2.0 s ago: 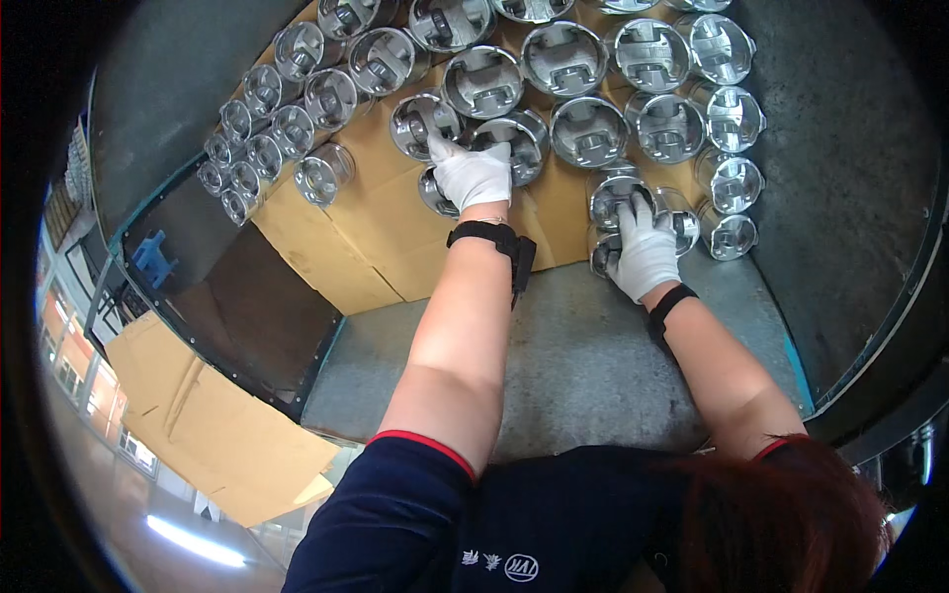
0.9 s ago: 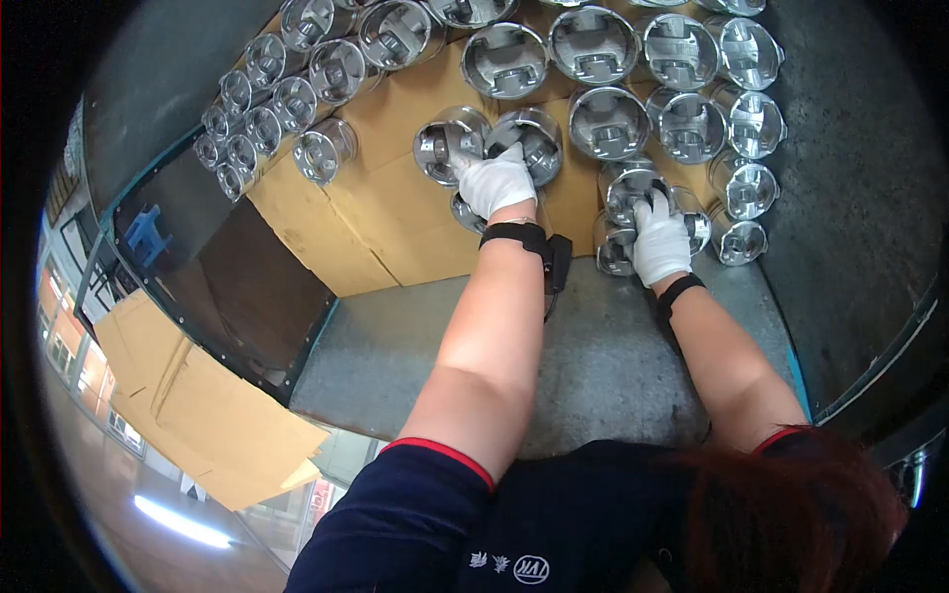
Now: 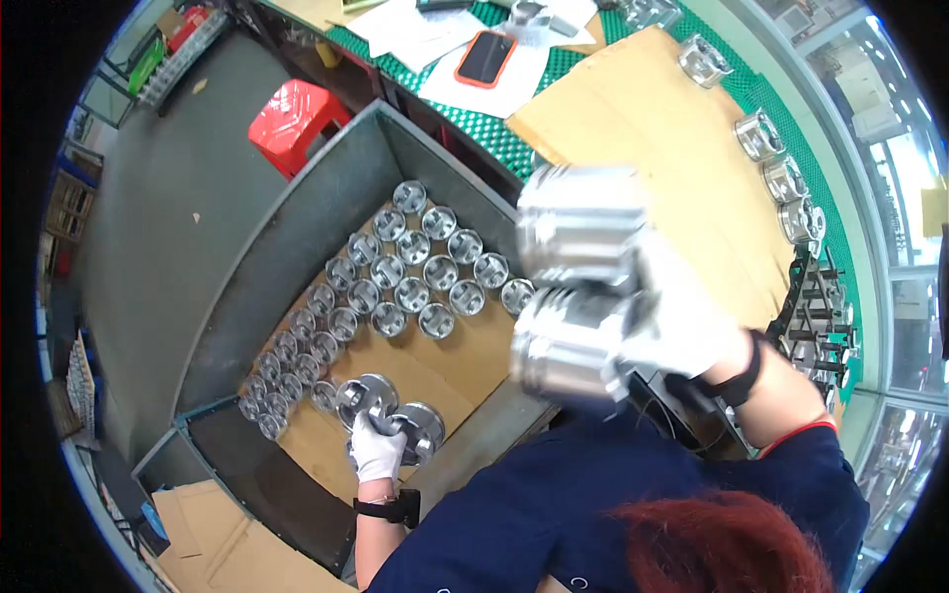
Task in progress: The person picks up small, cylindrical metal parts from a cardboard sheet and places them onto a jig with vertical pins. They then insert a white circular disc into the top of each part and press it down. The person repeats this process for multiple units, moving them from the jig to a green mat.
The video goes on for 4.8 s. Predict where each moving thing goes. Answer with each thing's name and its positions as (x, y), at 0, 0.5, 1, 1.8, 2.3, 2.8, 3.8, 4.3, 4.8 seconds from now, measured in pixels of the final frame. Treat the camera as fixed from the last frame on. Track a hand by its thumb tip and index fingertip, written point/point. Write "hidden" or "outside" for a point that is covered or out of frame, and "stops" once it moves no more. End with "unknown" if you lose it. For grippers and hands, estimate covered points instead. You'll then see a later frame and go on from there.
bunch of three metal pistons: (389, 423) (523, 283) (612, 121) stops
bunch of three metal pistons: (578, 285) (692, 102) (679, 101) (692, 105) stops
bunch of three metal pistons: (412, 311) (412, 311) (412, 311) (412, 311) (412, 311) (414, 319) (409, 343) (388, 429) (380, 434)
bunch of three metal pistons: (466, 280) (466, 280) (466, 280) (466, 280) (466, 280) (464, 275) (462, 279) (437, 342) (611, 295)
left hand: (399, 427)/(371, 409) (535, 295)/(516, 242) (642, 128)/(621, 100) (396, 382)/(382, 362) (412, 363)/(400, 342) (435, 320)/(422, 302) (421, 349)/(416, 336) (401, 435)/(370, 421) (393, 448)/(363, 424)
right hand: (602, 321)/(599, 248) (690, 112)/(694, 81) (674, 106)/(668, 72) (518, 343)/(496, 318) (486, 291)/(471, 277) (472, 293)/(450, 277) (465, 287)/(455, 280) (449, 359)/(432, 339) (628, 329)/(632, 261)

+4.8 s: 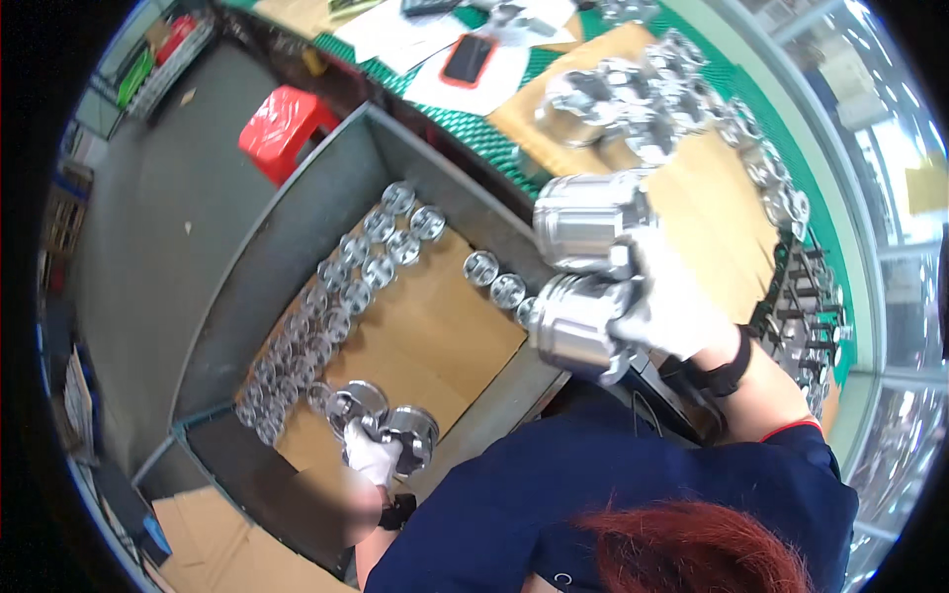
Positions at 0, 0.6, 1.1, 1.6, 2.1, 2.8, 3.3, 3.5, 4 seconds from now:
bunch of three metal pistons: (380, 425) (643, 299) (691, 185) (718, 174) stops
bunch of three metal pistons: (593, 274) (738, 203) (748, 207) stops
bunch of four metal pistons: (316, 325) (316, 325) (316, 325) (316, 325) (316, 325) (336, 303) (336, 306) (351, 322) (401, 419)
left hand: (393, 439)/(362, 417) (658, 327)/(648, 259) (711, 191)/(701, 171) (522, 315)/(508, 285) (383, 368)/(369, 360) (353, 303)/(335, 288) (351, 305)/(333, 295) (361, 327)/(349, 312) (415, 434)/(410, 415)
right hand: (611, 306)/(611, 242) (733, 206)/(737, 189) (742, 216)/(735, 169) (690, 295)/(690, 251) (670, 269)/(695, 214) (714, 292)/(726, 235) (712, 285)/(715, 231) (700, 283)/(708, 229) (649, 269)/(674, 215)

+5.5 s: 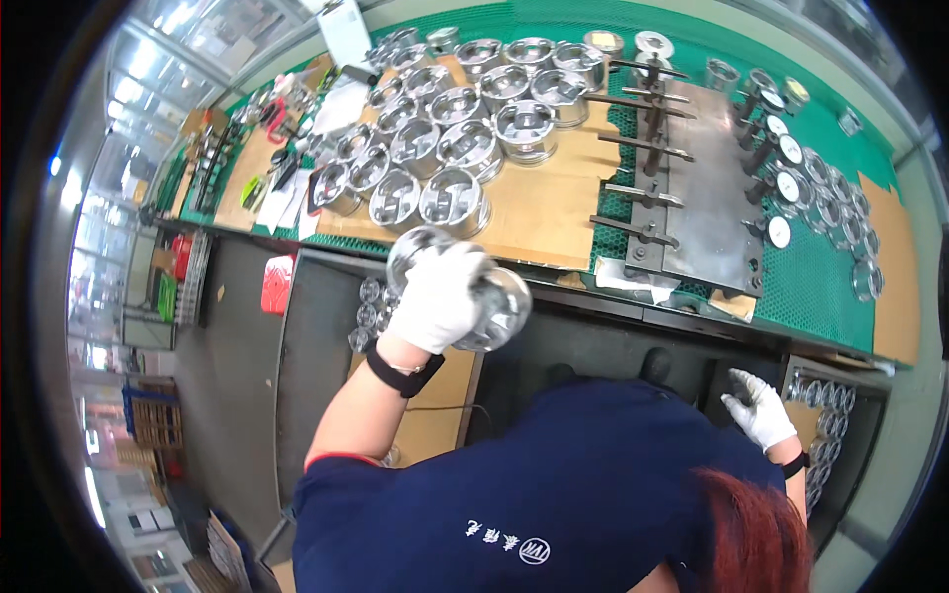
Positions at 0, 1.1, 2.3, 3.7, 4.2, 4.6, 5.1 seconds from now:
shiny metal piston: hidden (738, 266) (726, 209) (790, 249) (842, 276) (845, 267) (852, 262)
shiny metal piston: (526, 130) (526, 130) (526, 130) (526, 130) (517, 194) (507, 217) (731, 215)
left hand: (481, 288)/(490, 271) (710, 260)/(694, 225) (711, 246)/(720, 177) (751, 245)/(743, 220) (537, 215)/(521, 192) (525, 215)/(503, 206) (674, 229)/(685, 206)
right hand: (727, 403)/(734, 374) (717, 287)/(707, 274) (718, 278)/(726, 244) (805, 255)/(789, 216) (850, 281)/(840, 280) (849, 281)/(854, 280) (721, 285)/(739, 184)

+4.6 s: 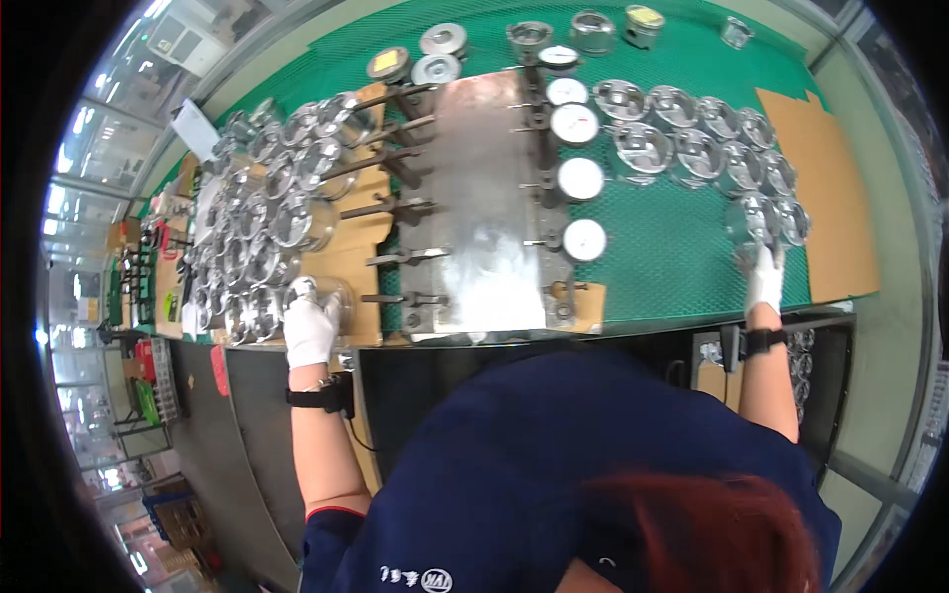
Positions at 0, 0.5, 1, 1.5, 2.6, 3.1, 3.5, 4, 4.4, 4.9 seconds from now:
shiny metal piston: (317, 304) (439, 299) (479, 263) (481, 238) (499, 272) (723, 234) (711, 213) (674, 213) stops
shiny metal piston: (267, 313) (267, 313) (267, 313) (267, 313) (267, 313) (275, 303) (279, 304) (418, 300) (471, 265) (473, 236)
left hand: (334, 295)/(316, 292) (405, 311)/(415, 278) (490, 306)/(480, 226) (494, 277)/(476, 200) (483, 273)/(485, 242) (290, 290)/(267, 279) (294, 282)/(283, 291) (387, 307)/(405, 293) (479, 305)/(470, 229) (496, 274)/(476, 195)
right hand: (760, 239)/(771, 231) (473, 359)/(475, 226) (502, 312)/(510, 225) (520, 313)/(545, 256) (507, 311)/(532, 232) (734, 236)/(726, 233) (722, 222)/(734, 219) (491, 353)/(486, 232) (487, 305)/(486, 211) (524, 314)/(544, 260)

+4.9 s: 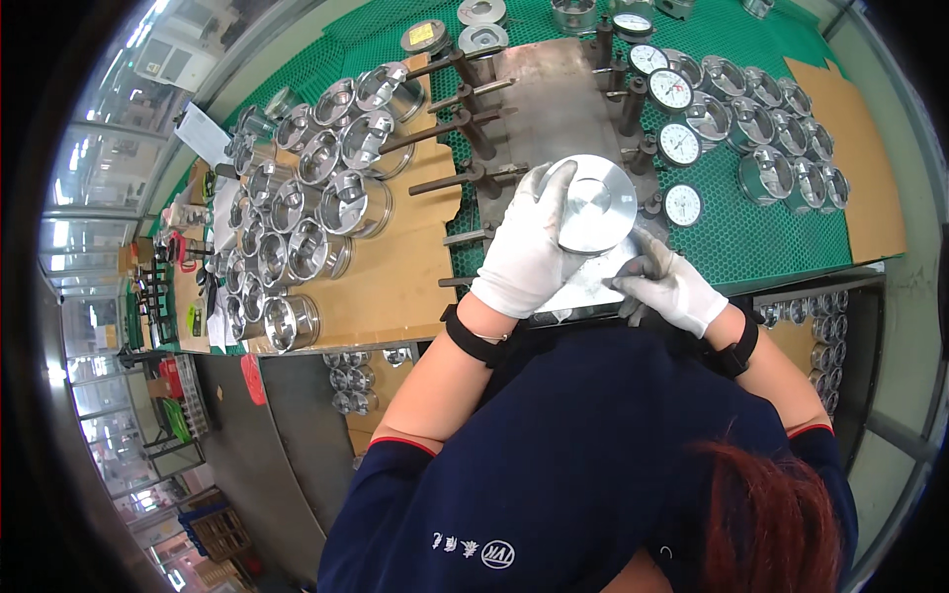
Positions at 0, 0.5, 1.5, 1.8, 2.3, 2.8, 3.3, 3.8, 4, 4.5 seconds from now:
shiny metal piston: (590, 205) (593, 202) (799, 201) (745, 179) (737, 162) (734, 166) (731, 170) stops
shiny metal piston: (316, 251) (316, 251) (316, 251) (310, 251) (340, 280) (473, 317) (590, 251) (587, 225) (593, 209) (590, 204)
left hand: (593, 247)/(575, 163) (591, 244)/(575, 162) (395, 199)/(357, 178) (384, 216)/(362, 214) (375, 231)/(373, 217) (493, 217)/(465, 132) (579, 274)/(554, 184) (595, 262)/(564, 180) (588, 245)/(569, 169) (592, 239)/(565, 160)
right hand: (622, 286)/(626, 231) (619, 288)/(625, 229) (799, 219)/(796, 198) (757, 178)/(743, 176) (752, 179)/(744, 170) (639, 255)/(621, 179) (618, 259)/(610, 167) (616, 297)/(623, 234) (618, 287)/(632, 222) (615, 282)/(633, 219)

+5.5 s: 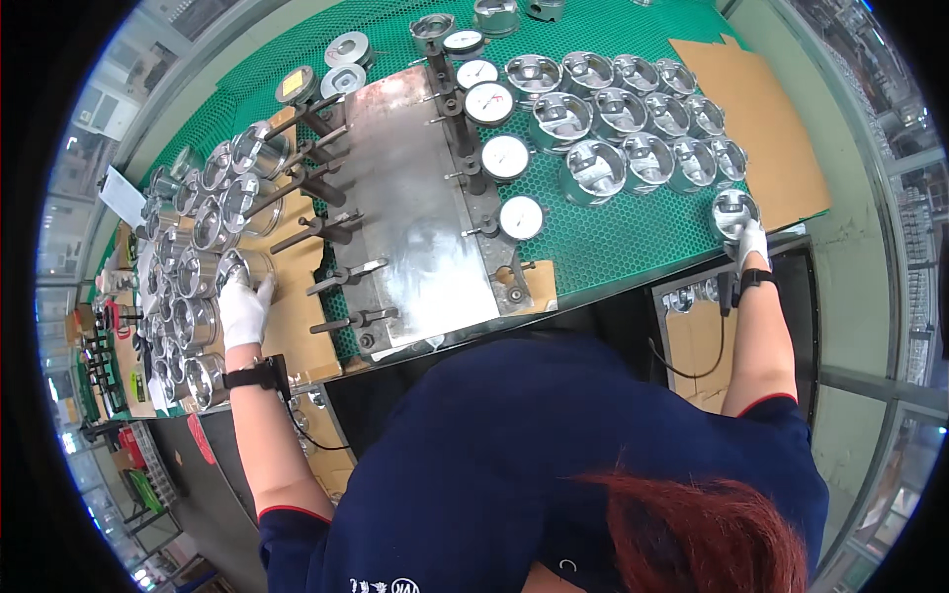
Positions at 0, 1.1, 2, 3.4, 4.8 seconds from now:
shiny metal piston: (245, 276) (417, 274) (419, 237) (697, 223) (698, 215)
left hand: (262, 282)/(244, 276) (394, 314)/(374, 260) (433, 275)/(394, 205) (306, 484)/(302, 452) (210, 358)/(190, 317)
right hand: (738, 211)/(730, 213) (435, 322)/(419, 214) (465, 303)/(480, 246) (706, 221)/(696, 219) (676, 276)/(679, 275)

